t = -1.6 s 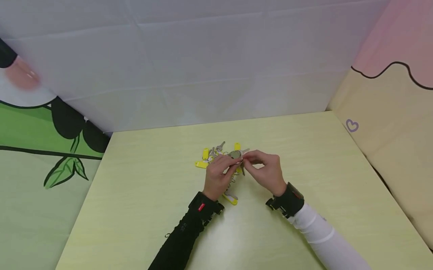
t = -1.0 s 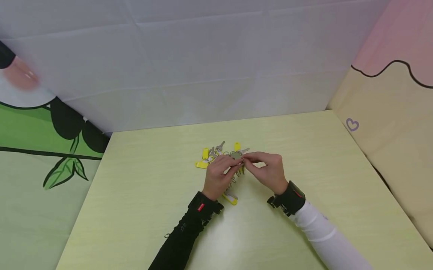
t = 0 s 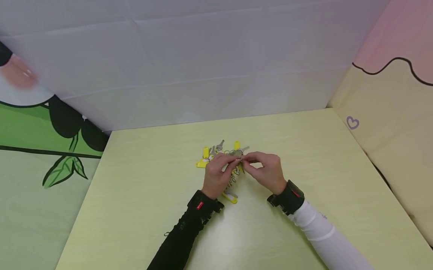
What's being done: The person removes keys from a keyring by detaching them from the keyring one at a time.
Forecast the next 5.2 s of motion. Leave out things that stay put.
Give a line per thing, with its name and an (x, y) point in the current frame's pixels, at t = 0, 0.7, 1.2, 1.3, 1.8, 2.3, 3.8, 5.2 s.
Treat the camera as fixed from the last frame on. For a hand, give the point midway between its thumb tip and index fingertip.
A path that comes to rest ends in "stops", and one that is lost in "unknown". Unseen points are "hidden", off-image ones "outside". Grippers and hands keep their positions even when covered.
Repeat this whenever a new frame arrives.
key with yellow tag: (242, 167) (241, 164) (241, 162) (241, 162) (241, 162) (242, 162) (246, 160) (291, 153)
right hand: (237, 160) (233, 159) (232, 161) (232, 162) (232, 162) (232, 162) (237, 159) (288, 146)

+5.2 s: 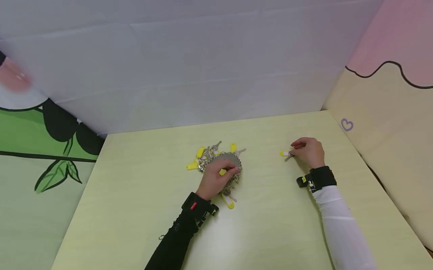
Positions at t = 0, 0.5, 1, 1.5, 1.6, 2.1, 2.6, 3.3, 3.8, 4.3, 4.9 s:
key with yellow tag: (230, 202) (229, 202) (228, 200) (232, 200) (232, 200) (231, 202) (242, 176) (244, 172) (236, 177) (241, 174) (243, 170)
left hand: (232, 170) (235, 178) (227, 186) (228, 175) (227, 173) (227, 171) (233, 171) (232, 173) (230, 167) (229, 167) (232, 165)
right hand: (284, 148) (281, 144) (250, 163) (235, 184) (232, 188) (229, 196) (239, 173) (242, 169) (235, 169) (230, 171) (234, 162)

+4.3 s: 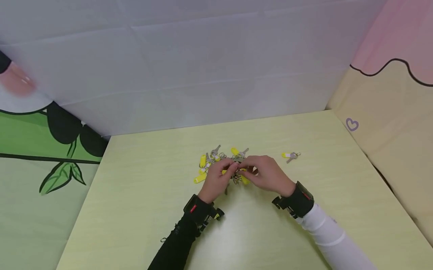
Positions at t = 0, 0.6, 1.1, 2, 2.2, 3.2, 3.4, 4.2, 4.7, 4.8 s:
key with yellow tag: (244, 175) (245, 171) (242, 167) stops
right hand: (233, 172) (236, 163) (234, 165) (236, 163) (236, 164) (234, 165) stops

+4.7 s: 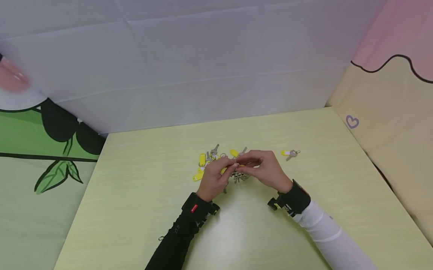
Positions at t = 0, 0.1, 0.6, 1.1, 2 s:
key with yellow tag: (242, 166) (242, 165) (242, 165) (244, 164) (299, 151)
right hand: (231, 166) (231, 165) (231, 166) (233, 165) (292, 141)

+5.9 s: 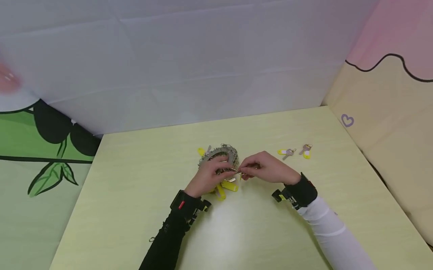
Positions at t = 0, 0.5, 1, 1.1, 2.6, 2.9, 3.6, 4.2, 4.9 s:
left hand: (229, 172) (228, 171) (231, 167) (231, 166) (229, 162) stops
right hand: (234, 173) (233, 169) (234, 163) (234, 163) (234, 161) (233, 162) (229, 160) (228, 161) (230, 165)

